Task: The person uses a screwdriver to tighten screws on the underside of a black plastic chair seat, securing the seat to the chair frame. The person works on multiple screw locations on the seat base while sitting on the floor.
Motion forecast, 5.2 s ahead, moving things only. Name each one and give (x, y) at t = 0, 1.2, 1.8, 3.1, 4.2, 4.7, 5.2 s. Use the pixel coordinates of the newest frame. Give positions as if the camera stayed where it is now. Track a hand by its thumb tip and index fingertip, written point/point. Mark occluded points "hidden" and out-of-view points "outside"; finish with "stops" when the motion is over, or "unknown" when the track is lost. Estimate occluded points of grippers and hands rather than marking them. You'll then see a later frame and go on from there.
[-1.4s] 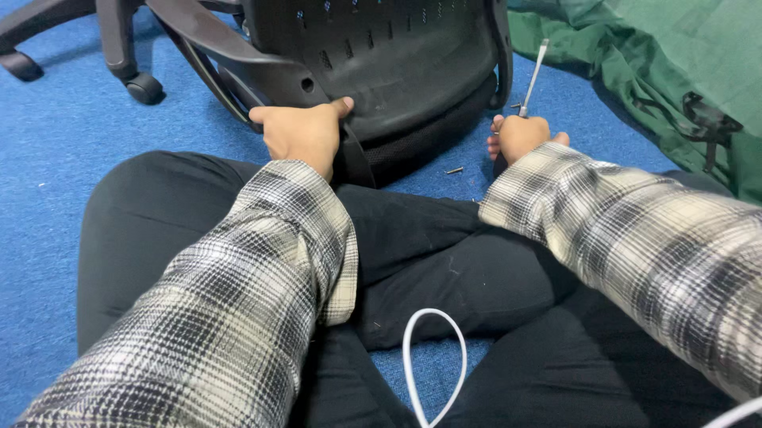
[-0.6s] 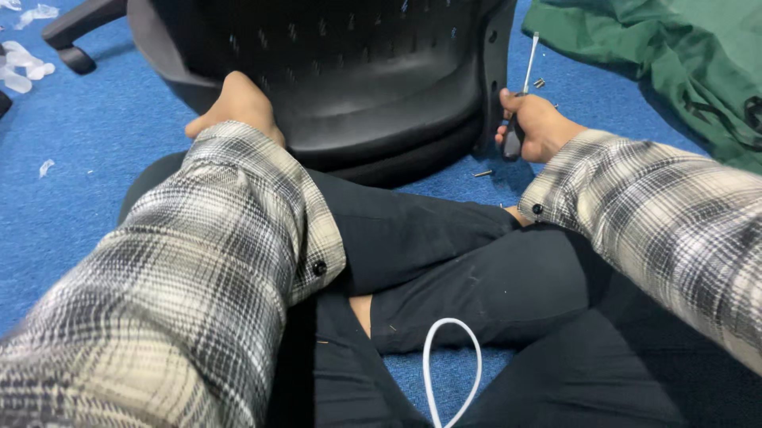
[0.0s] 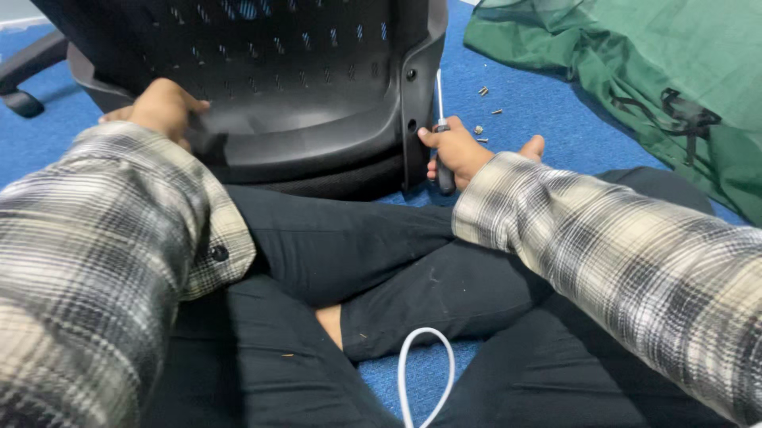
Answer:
black-handled screwdriver: (442, 131) (443, 154) (455, 151) (476, 183) (483, 178) stops
left hand: (222, 114)/(156, 121) (303, 115)/(332, 124) (336, 123)/(341, 133) (375, 164)/(365, 160) (377, 161)/(370, 156) (380, 161)/(364, 154) (378, 161)/(377, 151)
right hand: (422, 133)/(433, 131) (430, 154)/(428, 149) (462, 152)/(454, 154) (482, 181)/(459, 197) (487, 175)/(466, 191) (491, 165)/(467, 182) (496, 150)/(452, 174)

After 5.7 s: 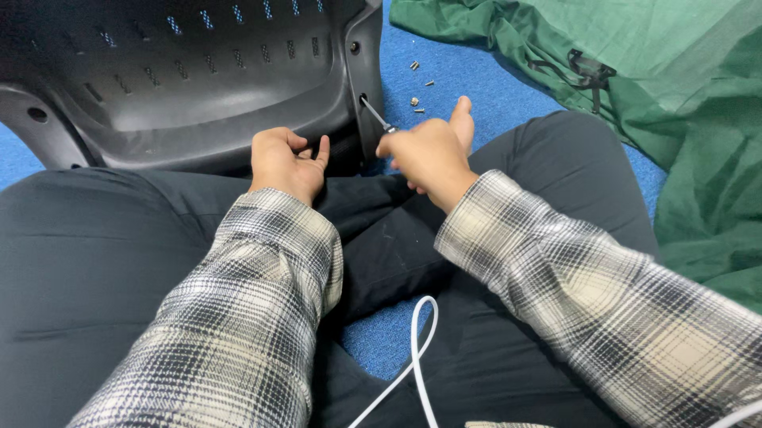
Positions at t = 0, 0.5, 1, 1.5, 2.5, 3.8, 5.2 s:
right hand: (390, 136)/(407, 158) (392, 149)/(396, 153) (389, 149)/(411, 154) (390, 154)/(412, 141) (419, 109)/(406, 142) (398, 167)/(413, 159) (439, 71)/(396, 158)

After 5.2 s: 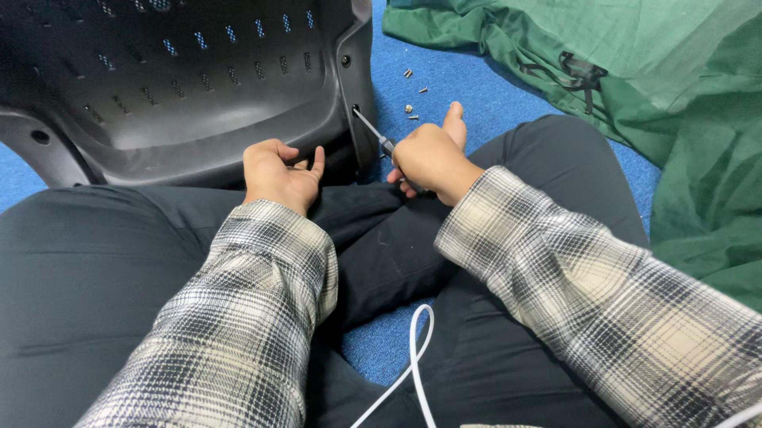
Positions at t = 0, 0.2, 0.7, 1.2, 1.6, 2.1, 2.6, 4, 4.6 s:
right hand: (426, 81)/(387, 167) (411, 110)/(398, 158) (436, 109)/(389, 182) (375, 164)/(398, 165) (388, 172)/(388, 145) (438, 94)/(387, 165) (397, 145)/(402, 147) (413, 127)/(394, 148) (399, 136)/(397, 152)

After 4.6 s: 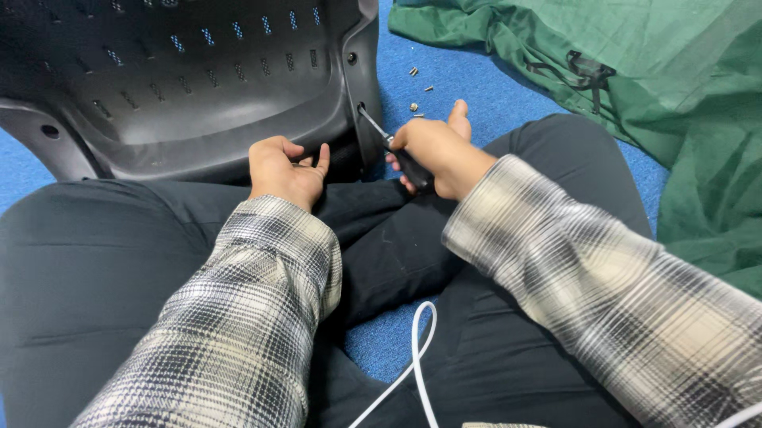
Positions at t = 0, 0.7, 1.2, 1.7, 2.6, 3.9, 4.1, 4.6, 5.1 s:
right hand: (404, 133)/(402, 149) (393, 138)/(387, 149) (406, 156)/(411, 174) (395, 147)/(419, 131) (407, 149)/(418, 126) (399, 130)/(422, 126) (399, 157)/(392, 146) (384, 165)/(407, 173) (401, 151)/(421, 118)

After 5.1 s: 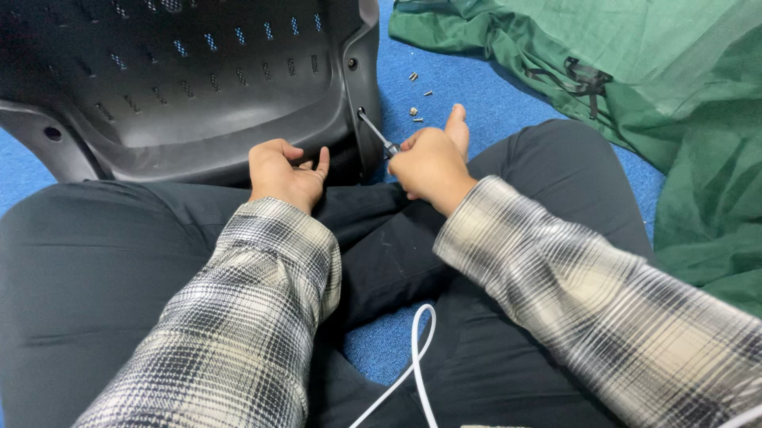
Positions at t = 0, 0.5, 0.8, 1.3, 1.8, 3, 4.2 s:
right hand: (402, 154)/(422, 122) (385, 157)/(399, 152) (395, 152)/(411, 168) (389, 149)/(395, 160) (439, 96)/(394, 171) (395, 177)/(401, 144) (391, 154)/(392, 149)

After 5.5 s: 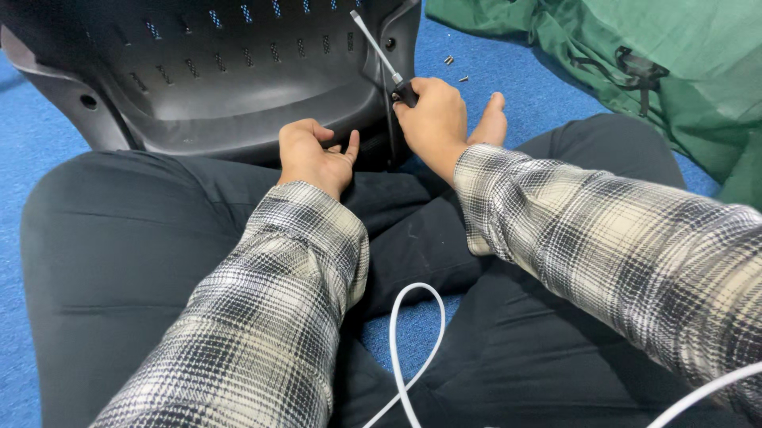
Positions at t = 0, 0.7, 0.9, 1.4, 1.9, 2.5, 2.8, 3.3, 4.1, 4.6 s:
black plastic chair seat: (226, 65) (232, 67) (229, 64) (241, 91) (247, 81) (248, 78) (248, 80) stops
black-handled screwdriver: (400, 83) (403, 78) (426, 64) (437, 120) (430, 120) (421, 128) (409, 135) (412, 125) (402, 125) (409, 109)
left hand: (328, 133)/(323, 141) (328, 131)/(322, 146) (329, 129)/(320, 149) (241, 134)/(278, 165) (284, 112)/(297, 154) (298, 118)/(307, 138) (304, 122)/(307, 151) (307, 124)/(302, 162) (312, 128)/(301, 167) (314, 130)/(303, 174)
right hand: (400, 102)/(406, 99) (397, 99)/(406, 104) (415, 84)/(419, 90) (495, 110)/(439, 128) (447, 119)/(429, 128) (421, 127)/(396, 149) (417, 135)/(390, 153) (422, 126)/(394, 138) (405, 124)/(389, 141) (417, 98)/(390, 101)

